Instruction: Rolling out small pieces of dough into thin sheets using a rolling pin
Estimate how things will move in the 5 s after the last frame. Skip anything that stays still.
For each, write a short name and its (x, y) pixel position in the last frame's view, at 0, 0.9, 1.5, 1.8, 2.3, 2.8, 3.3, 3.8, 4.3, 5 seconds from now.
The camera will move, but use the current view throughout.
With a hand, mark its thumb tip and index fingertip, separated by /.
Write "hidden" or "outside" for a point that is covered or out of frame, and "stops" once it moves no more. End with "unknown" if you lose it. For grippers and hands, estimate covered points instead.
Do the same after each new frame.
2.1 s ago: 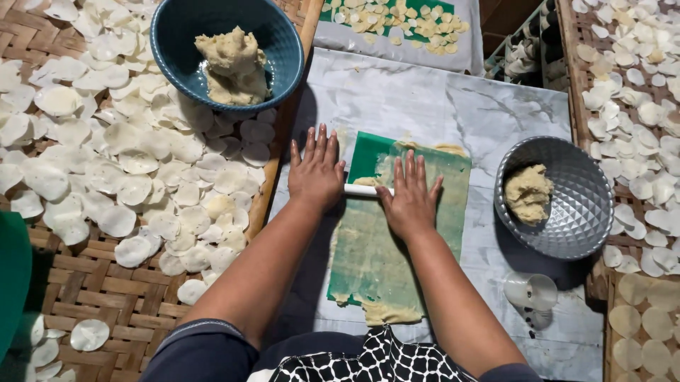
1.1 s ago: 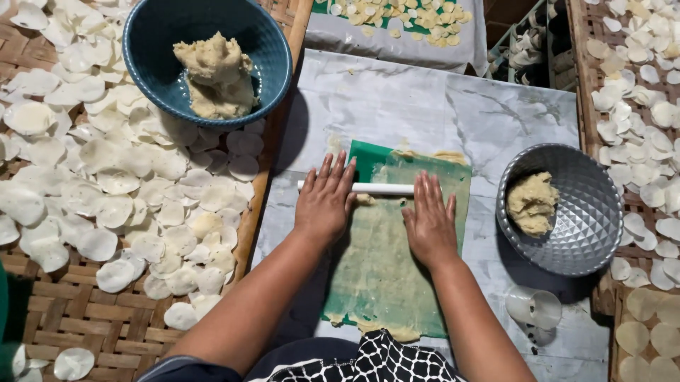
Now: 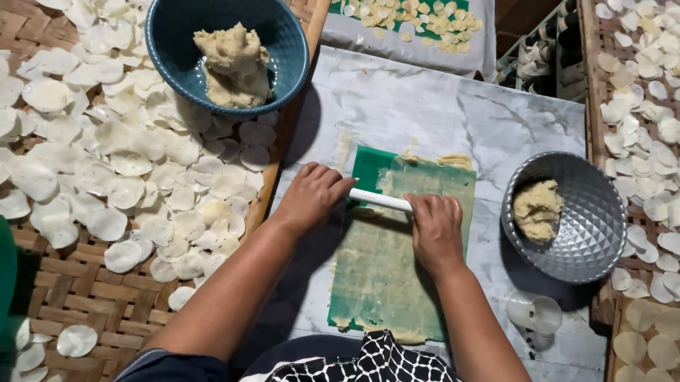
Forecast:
white rolling pin: (378, 199) (369, 210) (367, 234) (364, 261) (359, 283) (359, 287) (359, 303) (349, 321) (381, 222) (370, 196)
left hand: (349, 195)/(351, 180) (351, 194)/(348, 167) (347, 200)/(337, 169) (334, 256)/(328, 224) (334, 261)/(326, 226) (335, 251)/(320, 215) (333, 276)/(320, 239) (305, 323)/(314, 305) (343, 217)/(347, 207) (345, 169)/(337, 139)
right hand: (410, 217)/(405, 193) (384, 213)/(403, 185) (393, 215)/(411, 191) (387, 269)/(407, 240) (391, 273)/(402, 244) (389, 264)/(402, 235) (390, 285)/(405, 255) (395, 339)/(383, 321) (428, 243)/(409, 225) (396, 188)/(412, 163)

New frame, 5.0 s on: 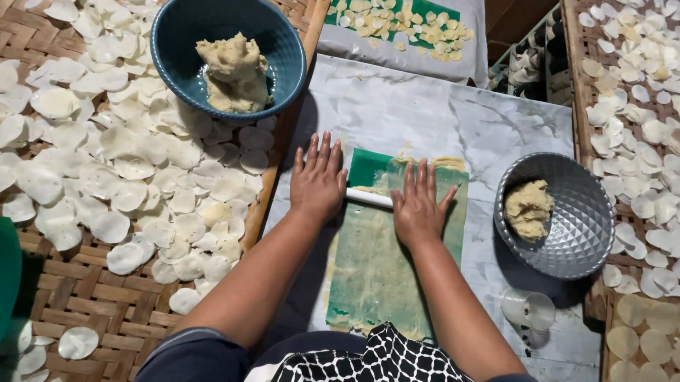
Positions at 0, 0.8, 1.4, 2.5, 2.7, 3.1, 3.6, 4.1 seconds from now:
white rolling pin: (369, 197) (370, 228) (368, 209) (371, 190) (373, 176) (377, 188) (373, 200) (371, 189)
left hand: (345, 171)/(337, 143) (340, 228)/(335, 194) (340, 203)/(349, 195) (355, 194)/(351, 164) (359, 169)/(353, 145) (340, 176)/(347, 172) (341, 193)/(346, 175) (343, 195)/(344, 172)
right hand: (394, 190)/(409, 166) (383, 249)/(409, 218) (400, 229)/(398, 211) (380, 216)/(405, 187) (384, 186)/(407, 163) (405, 206)/(405, 190) (389, 224)/(401, 202) (393, 209)/(397, 184)

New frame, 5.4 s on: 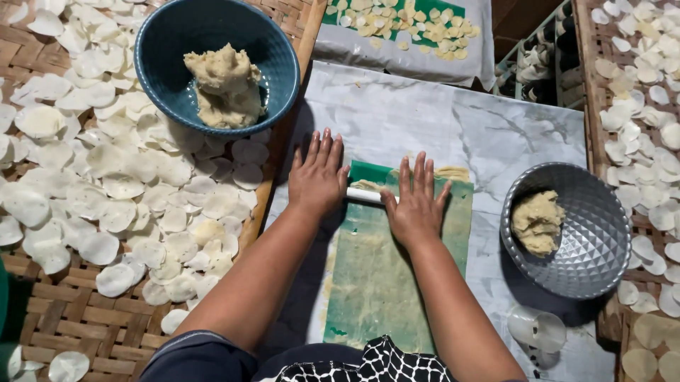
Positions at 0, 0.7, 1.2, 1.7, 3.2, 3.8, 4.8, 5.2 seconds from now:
white rolling pin: (365, 195) (358, 225) (364, 231) (365, 233) (362, 234) (365, 235) (372, 194) (371, 186)
small pinch of dough: hidden hidden hidden hidden (387, 189) (368, 192) stops
left hand: (349, 167)/(339, 138) (330, 243)/(330, 210) (336, 251)/(334, 216) (336, 250)/(336, 216) (340, 251)/(339, 217) (338, 250)/(340, 218) (351, 190)/(352, 165) (352, 169)/(346, 142)
right hand: (382, 192)/(406, 159) (557, 227)/(571, 215) (544, 218)/(552, 209) (540, 241)/(556, 214) (386, 197)/(386, 174) (375, 196)/(374, 201) (389, 206)/(395, 179) (386, 187)/(409, 157)

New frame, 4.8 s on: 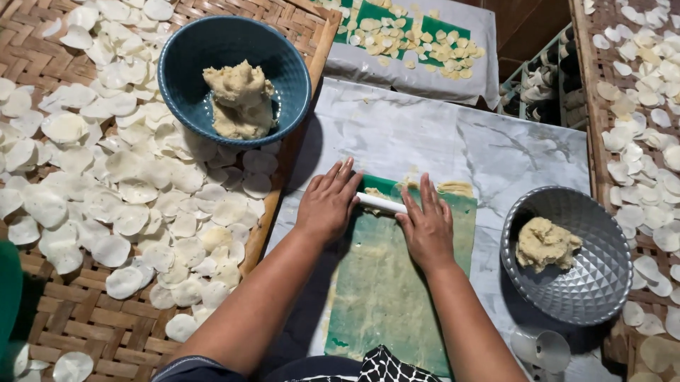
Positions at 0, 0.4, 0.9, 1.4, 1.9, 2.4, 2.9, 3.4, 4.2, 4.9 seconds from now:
white rolling pin: (379, 203) (378, 194) (379, 189) (376, 184) (382, 207) (382, 191) (376, 209) (369, 204) (372, 192) (371, 193)
left hand: (359, 199)/(360, 174) (360, 178)/(354, 151) (358, 172)/(353, 146) (363, 165)/(350, 138) (348, 201)/(354, 192) (361, 160)/(354, 136) (345, 206)/(355, 192) (351, 189)/(340, 163) (348, 187)/(340, 158) (346, 194)/(347, 169)
right hand: (396, 215)/(402, 188) (394, 196)/(416, 167) (392, 193)/(418, 165) (395, 180)/(419, 154) (428, 228)/(420, 202) (407, 181)/(434, 161) (411, 223)/(404, 203) (390, 196)/(407, 167) (395, 202)/(416, 174) (380, 180)/(393, 158)

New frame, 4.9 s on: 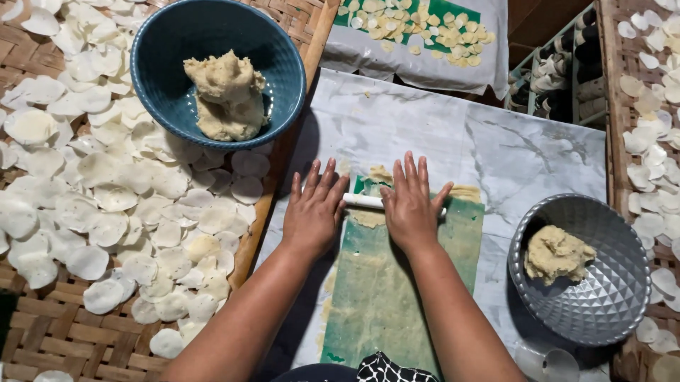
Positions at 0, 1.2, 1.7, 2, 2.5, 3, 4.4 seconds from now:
left hand: (345, 203)/(347, 175) (343, 208)/(351, 182) (345, 215)/(343, 184) (356, 171)/(348, 142) (355, 160)/(348, 133) (368, 198)/(367, 166) (352, 212)/(342, 181)
right hand: (381, 188)/(395, 164) (398, 227)/(401, 195) (397, 235)/(408, 203) (394, 192)/(419, 164) (392, 185)/(419, 157) (410, 217)/(406, 192) (384, 239)/(403, 206)

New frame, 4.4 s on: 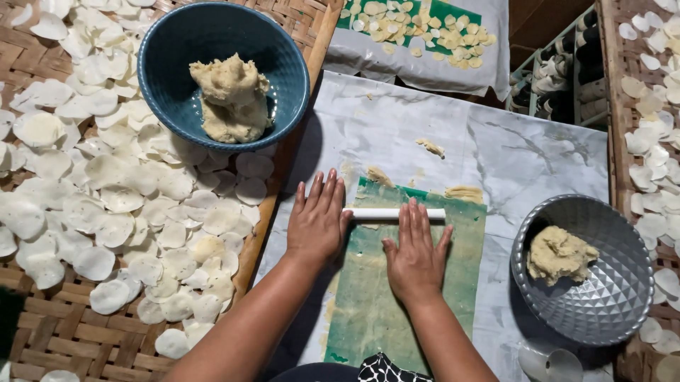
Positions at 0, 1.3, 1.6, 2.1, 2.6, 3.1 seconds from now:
white rolling pin: (372, 213) (373, 215) (371, 210) (372, 213) (377, 183) (377, 192)
left hand: (352, 212)/(341, 182) (367, 188)/(352, 156) (361, 187)/(353, 159) (365, 197)/(358, 160) (362, 128)/(345, 103) (362, 140)/(342, 114)
right hand: (383, 239)/(402, 206) (412, 205)/(435, 178) (396, 216)/(415, 189) (394, 221)/(418, 192) (403, 148)/(428, 121) (400, 163)/(427, 140)

